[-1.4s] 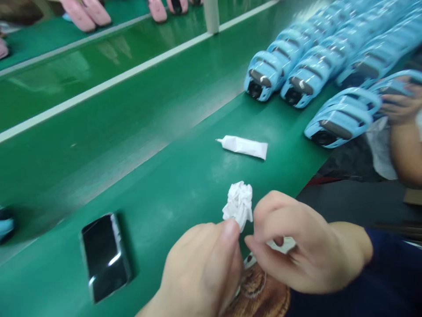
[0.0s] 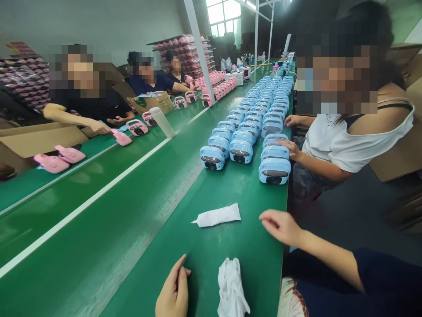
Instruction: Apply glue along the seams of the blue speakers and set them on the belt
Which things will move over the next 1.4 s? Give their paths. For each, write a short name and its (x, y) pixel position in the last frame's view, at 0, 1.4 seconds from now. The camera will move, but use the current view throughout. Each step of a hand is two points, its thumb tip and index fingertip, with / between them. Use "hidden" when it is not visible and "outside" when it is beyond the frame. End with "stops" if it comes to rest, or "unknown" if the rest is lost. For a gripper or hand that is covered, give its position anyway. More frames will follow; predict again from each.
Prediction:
right hand: (266, 217)/(262, 215) (274, 180)/(278, 166)

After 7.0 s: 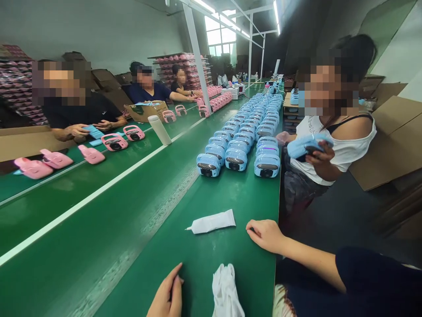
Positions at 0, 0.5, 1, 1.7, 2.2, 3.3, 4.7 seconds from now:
blue speaker with handle: hidden hidden hidden hidden (261, 191) (262, 191) outside
left hand: (178, 280)/(179, 268) (178, 280)/(181, 269) (178, 279)/(181, 268) (178, 279)/(181, 268) (179, 279)/(182, 267) (178, 280)/(182, 268) outside
right hand: (247, 233)/(249, 231) (248, 233)/(250, 232) (247, 232)/(250, 231) (247, 233)/(250, 232) (247, 233)/(250, 232) (272, 189)/(271, 179) (185, 291)/(179, 285)

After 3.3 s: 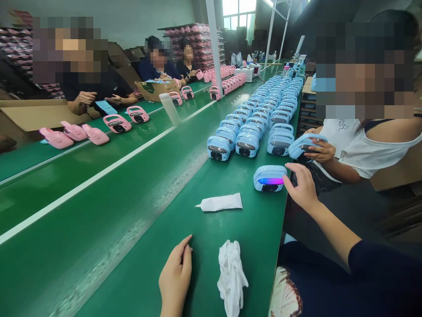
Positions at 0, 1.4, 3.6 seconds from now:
white glue tube: (221, 203) (221, 203) (214, 288)
blue speaker with handle: (271, 178) outside outside
left hand: (186, 247)/(190, 238) outside outside
right hand: (283, 177)/(283, 167) (196, 257)/(189, 252) (223, 298)/(216, 280)

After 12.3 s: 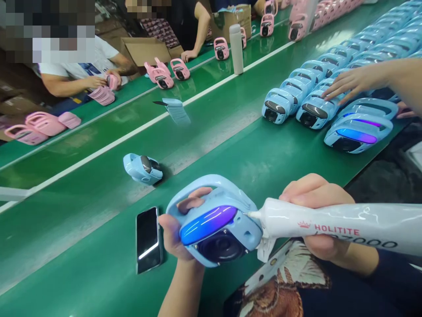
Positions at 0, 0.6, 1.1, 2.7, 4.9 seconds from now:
white glue tube: (343, 225) hidden hidden (271, 306) (337, 191)
blue speaker with handle: (214, 225) (212, 222) (211, 213) (214, 210) (163, 156)
blue speaker with handle: (354, 135) (354, 135) (354, 135) (354, 135) (271, 199)
left hand: (151, 223)/(198, 208) (158, 200)/(196, 201) (165, 200)/(195, 189) (176, 201)/(196, 183) (297, 270)/(270, 191)

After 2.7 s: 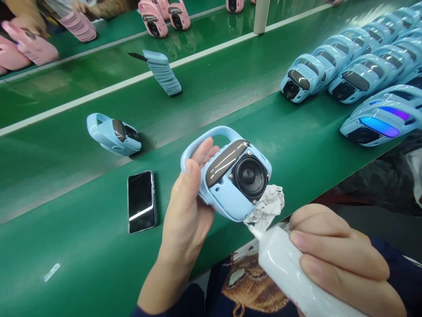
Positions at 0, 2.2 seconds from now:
white glue tube: (300, 277) (405, 163)
blue speaker with handle: (229, 174) (180, 74)
blue speaker with handle: (374, 127) (291, 175)
left hand: (186, 155)/(208, 142) (314, 245)/(298, 162)
right hand: (310, 276)/(297, 278) outside/(371, 183)

